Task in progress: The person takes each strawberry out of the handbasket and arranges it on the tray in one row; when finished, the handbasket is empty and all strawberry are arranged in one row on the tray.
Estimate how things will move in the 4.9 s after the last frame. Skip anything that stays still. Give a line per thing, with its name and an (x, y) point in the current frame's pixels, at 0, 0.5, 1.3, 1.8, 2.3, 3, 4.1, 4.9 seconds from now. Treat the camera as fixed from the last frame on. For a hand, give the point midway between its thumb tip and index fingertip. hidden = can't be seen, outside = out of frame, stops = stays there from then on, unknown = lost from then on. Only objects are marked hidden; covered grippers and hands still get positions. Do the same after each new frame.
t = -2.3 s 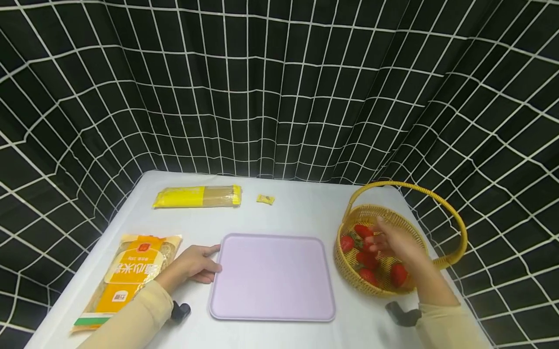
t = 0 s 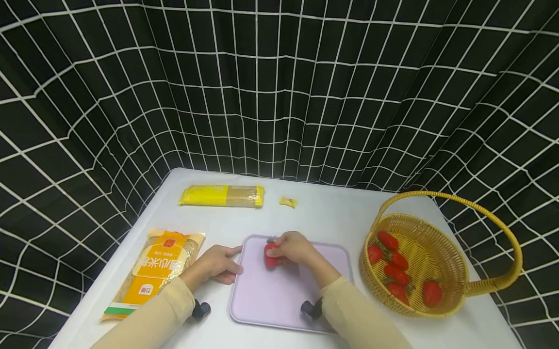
red strawberry: (271, 255) (252, 246) stops
red strawberry: (388, 239) (388, 239) (387, 239) (387, 239) (392, 239) (330, 250) (265, 244) (265, 244)
right hand: (280, 251) (259, 244) (375, 241) (392, 239) (392, 238) (333, 240) (280, 235) (415, 249)

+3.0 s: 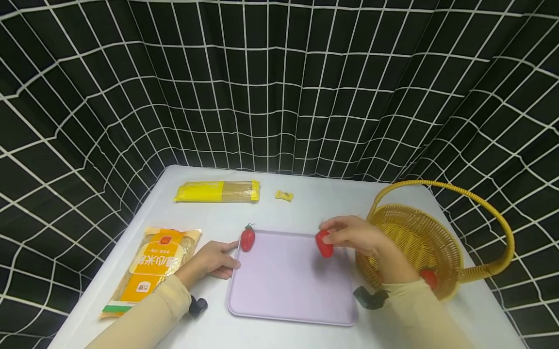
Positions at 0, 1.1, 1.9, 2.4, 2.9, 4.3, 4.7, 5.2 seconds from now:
red strawberry: (325, 243) (261, 239) stops
red strawberry: (392, 250) (392, 250) (392, 250) (388, 251) (387, 252) (284, 241) (276, 240) (274, 241)
right hand: (328, 233) (275, 229) (410, 239) (390, 248) (388, 245) (292, 241) (285, 238) (291, 233)

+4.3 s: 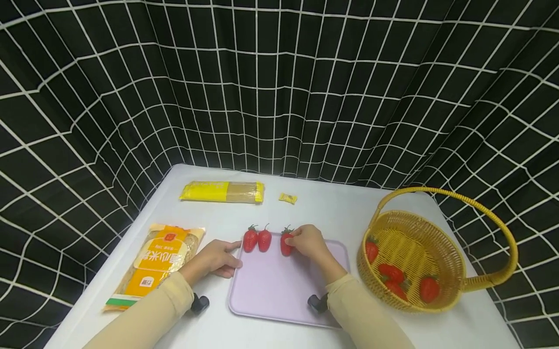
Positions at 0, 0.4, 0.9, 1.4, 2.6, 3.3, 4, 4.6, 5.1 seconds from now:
red strawberry: (371, 251) (371, 251) (371, 251) (371, 251) (375, 252) (340, 248) (296, 245) (292, 244) (292, 244)
right hand: (294, 243) (288, 240) (294, 235) (380, 241) (383, 248) (349, 242) (306, 240) (308, 236) (401, 244)

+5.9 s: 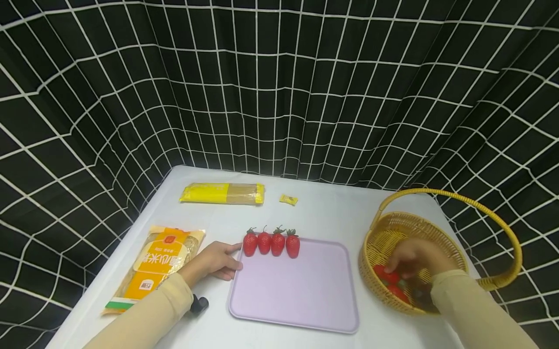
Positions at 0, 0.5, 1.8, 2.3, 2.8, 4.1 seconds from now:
red strawberry: (386, 273) (388, 267) (310, 249) (306, 247) stops
red strawberry: (398, 293) (398, 293) (398, 293) (398, 293) (398, 293) (392, 278)
right hand: (396, 272) (396, 264) (318, 240) (319, 237) (396, 247) (395, 272)

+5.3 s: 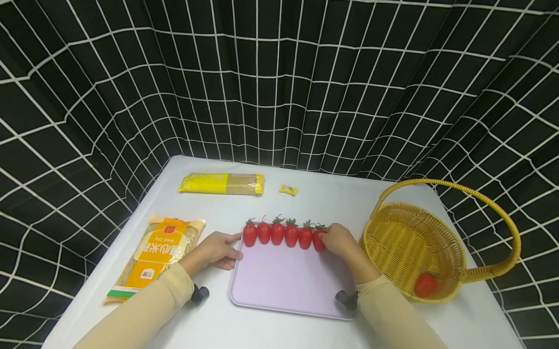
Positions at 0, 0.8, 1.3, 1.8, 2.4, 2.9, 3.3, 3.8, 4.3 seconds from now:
red strawberry: (425, 285) (425, 285) (407, 271) (390, 257) (381, 251) (372, 247) (377, 241) (350, 237) hidden

